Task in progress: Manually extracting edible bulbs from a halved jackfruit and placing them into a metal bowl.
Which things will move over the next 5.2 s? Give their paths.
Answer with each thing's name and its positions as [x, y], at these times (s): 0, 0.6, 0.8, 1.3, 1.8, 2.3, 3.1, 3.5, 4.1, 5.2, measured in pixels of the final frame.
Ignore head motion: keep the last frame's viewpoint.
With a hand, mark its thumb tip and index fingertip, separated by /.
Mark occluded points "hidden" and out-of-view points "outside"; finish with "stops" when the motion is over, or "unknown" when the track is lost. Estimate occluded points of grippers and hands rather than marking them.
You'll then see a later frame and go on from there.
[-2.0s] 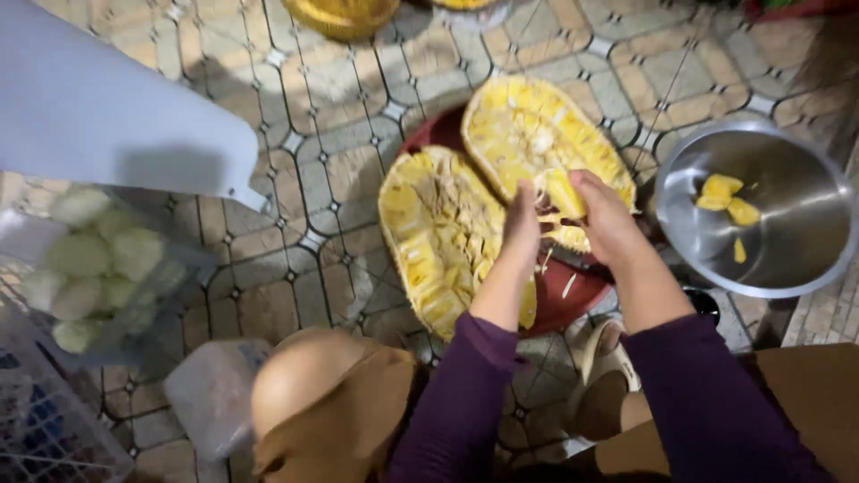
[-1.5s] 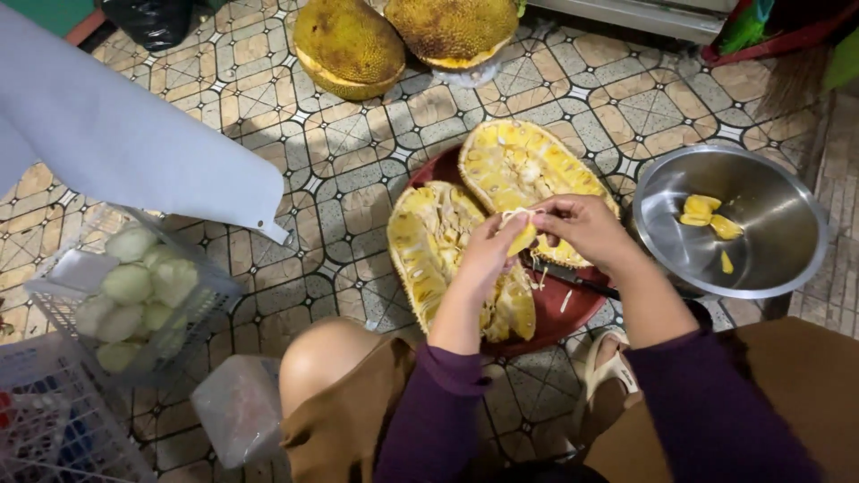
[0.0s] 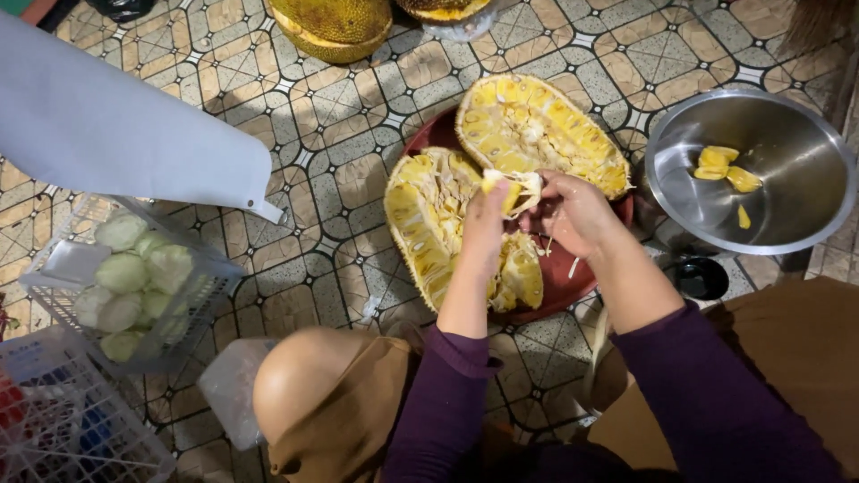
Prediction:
yellow jackfruit bulb: [507, 193] [459, 197] [435, 207] [494, 212] [516, 230] [512, 237] [497, 224] [507, 225] [492, 232] [534, 220]
left hand: [495, 183]/[500, 190] [473, 178]/[480, 185] [414, 187]/[422, 192] [488, 188]/[500, 169] [520, 213]/[517, 204] [522, 207]/[533, 207] [462, 191]/[492, 192] [489, 186]/[485, 186] [456, 219]/[469, 201] [519, 206]/[519, 211]
right hand: [545, 191]/[532, 185] [541, 191]/[530, 189] [539, 194]/[529, 200] [526, 179]/[519, 167] [524, 184]/[526, 195] [574, 164]/[573, 175] [508, 203]/[505, 200] [506, 216]/[512, 214] [557, 189]/[548, 197] [521, 228]/[525, 204]

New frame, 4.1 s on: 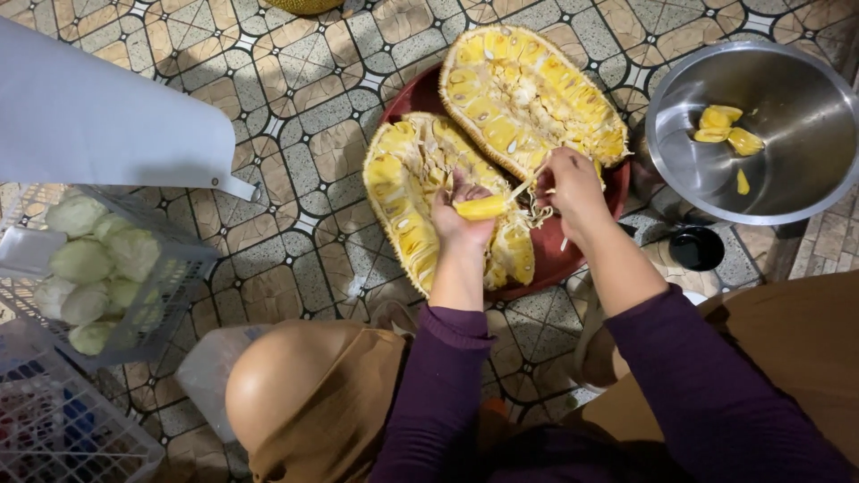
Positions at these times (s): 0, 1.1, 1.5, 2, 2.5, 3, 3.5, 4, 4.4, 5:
yellow jackfruit bulb: [481, 207] [526, 193] [604, 216] [582, 221] [731, 140] [731, 119] stops
left hand: [441, 194]/[456, 175] [510, 180]/[511, 186] [504, 203]/[502, 213] [543, 215]/[550, 213] [495, 215]/[459, 164] [495, 255]/[497, 260] [506, 230]/[497, 256] [495, 256]/[492, 252] [497, 270]/[495, 280] [499, 262]/[497, 264]
right hand: [552, 160]/[542, 169] [513, 205]/[517, 177] [579, 194]/[582, 192] [555, 200]/[560, 205] [725, 147]/[733, 132] [512, 260]/[513, 238] [516, 251]/[519, 241] [510, 275]/[517, 241] [515, 270]/[523, 237] [501, 253]/[500, 240]

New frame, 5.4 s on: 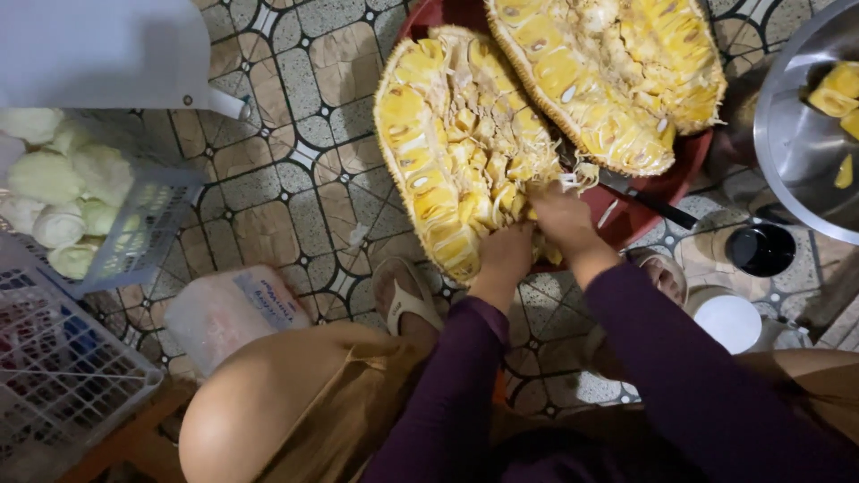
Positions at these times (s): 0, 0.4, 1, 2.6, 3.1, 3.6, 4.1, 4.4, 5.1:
yellow jackfruit bulb: hidden hidden hidden [543, 210] [560, 201] [646, 168] [683, 134] [811, 101] [628, 41]
yellow jackfruit bulb: hidden hidden hidden hidden hidden [604, 195] [682, 183] [789, 166] hidden
left hand: [523, 247]/[527, 235] [522, 248]/[524, 238] [521, 245]/[526, 237] [523, 217]/[523, 207] [535, 226]/[525, 212] [543, 217]/[518, 190] [578, 199]/[571, 181] [502, 170]/[514, 149] [651, 87]/[590, 25]
right hand: [533, 216]/[532, 200] [525, 219]/[540, 205] [539, 215]/[539, 193] [535, 221]/[541, 202] [555, 216]/[556, 194] [643, 173]/[641, 148] [659, 166]/[645, 133] [769, 137]/[761, 100] [681, 7]/outside

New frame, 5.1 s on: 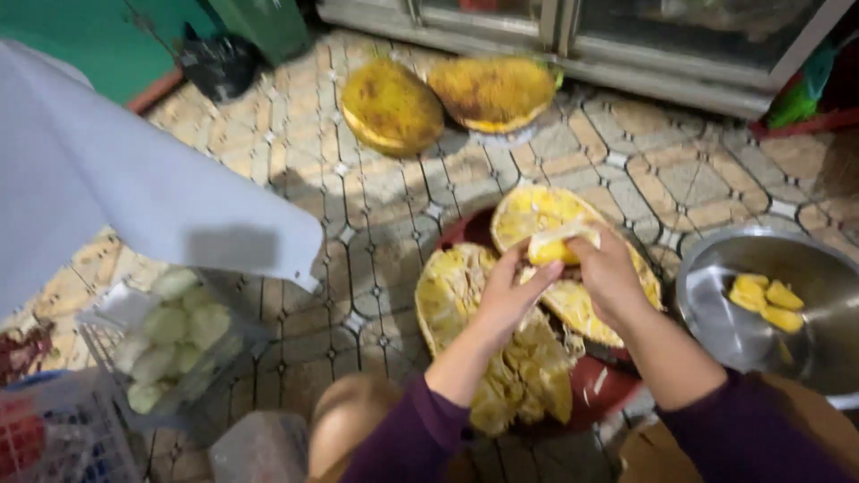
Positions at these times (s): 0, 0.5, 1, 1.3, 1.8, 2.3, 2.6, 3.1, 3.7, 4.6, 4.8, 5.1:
yellow jackfruit bulb: [550, 248] [510, 270] [532, 303] [528, 293] [541, 312] [512, 272] [515, 275] [547, 290] [546, 285] [542, 293] [543, 287] [547, 279]
yellow jackfruit bulb: hidden hidden [524, 350] [515, 341] [518, 350] [509, 322] [512, 326] [526, 338] [522, 326] stops
left hand: [554, 263]/[533, 242] [537, 267]/[535, 265] [546, 304]/[547, 308] [512, 280]/[525, 285] [550, 295]/[565, 314] [497, 250]/[532, 254] [497, 258]/[531, 273] [525, 277]/[543, 294] [519, 282]/[530, 283] [527, 295]/[536, 286] [531, 297]/[538, 285] [538, 297]/[541, 286]
right hand: [572, 237]/[565, 230] [554, 271]/[546, 273] [613, 236]/[613, 223] [564, 283]/[559, 247] [564, 270]/[560, 271] [541, 271]/[526, 248] [539, 285]/[539, 285] [545, 279]/[537, 269] [533, 302]/[535, 281] [544, 313]/[538, 282] [546, 303]/[540, 277] [552, 291]/[544, 274]

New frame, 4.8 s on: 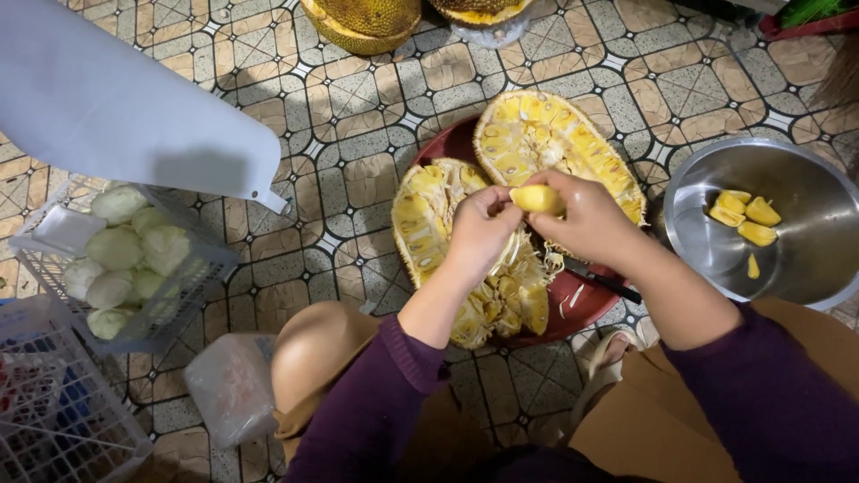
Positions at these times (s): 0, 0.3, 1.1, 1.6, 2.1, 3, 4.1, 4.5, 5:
yellow jackfruit bulb: [536, 200] [541, 192] [800, 212] [747, 250] stops
yellow jackfruit bulb: [509, 251] [508, 247] [505, 238] [525, 210] [513, 198] [509, 184] [515, 200] [519, 204] [519, 210]
left hand: [519, 213]/[527, 200] [527, 213]/[530, 202] [522, 200]/[516, 185] [518, 181]/[511, 157] [519, 193]/[506, 180] [522, 196]/[509, 163] [518, 203]/[521, 176] [505, 170]/[526, 191] [500, 168]/[523, 196]
right hand: [535, 220]/[529, 192] [543, 206]/[534, 187] [770, 186]/[825, 154] [531, 214]/[545, 221] [541, 182]/[533, 195] [542, 175]/[533, 193] [552, 175]/[540, 160] [541, 206]/[536, 198] [540, 208]/[534, 203]

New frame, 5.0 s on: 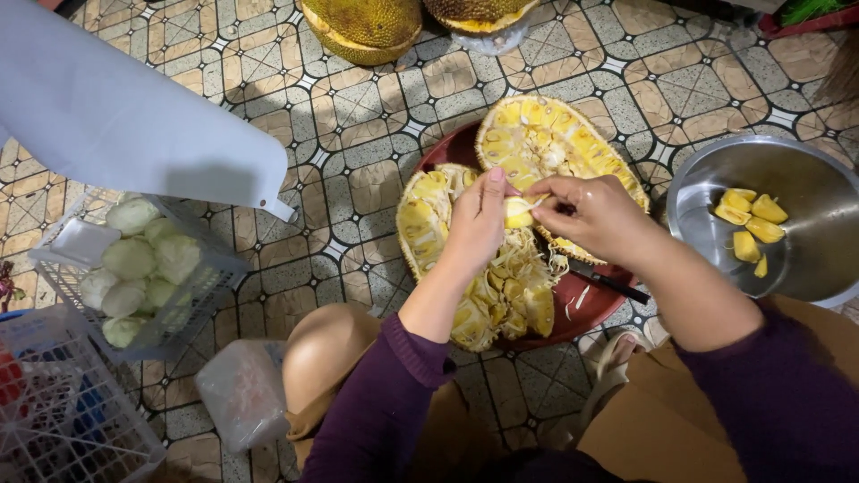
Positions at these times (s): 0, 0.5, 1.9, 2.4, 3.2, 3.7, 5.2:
yellow jackfruit bulb: [518, 211] [525, 209] [518, 225] [505, 220] [503, 224] [483, 212] [534, 202]
left hand: [498, 171]/[522, 197] [507, 172]/[524, 201] [539, 214]/[556, 208] [517, 192]/[534, 188] [506, 190]/[517, 188] [490, 191]/[496, 163] [497, 173]/[529, 186]
right hand: [538, 209]/[532, 204] [543, 194]/[541, 211] [653, 136]/[632, 134] [542, 200]/[540, 190] [530, 218]/[523, 205] [594, 177]/[598, 171] [532, 214]/[530, 191]

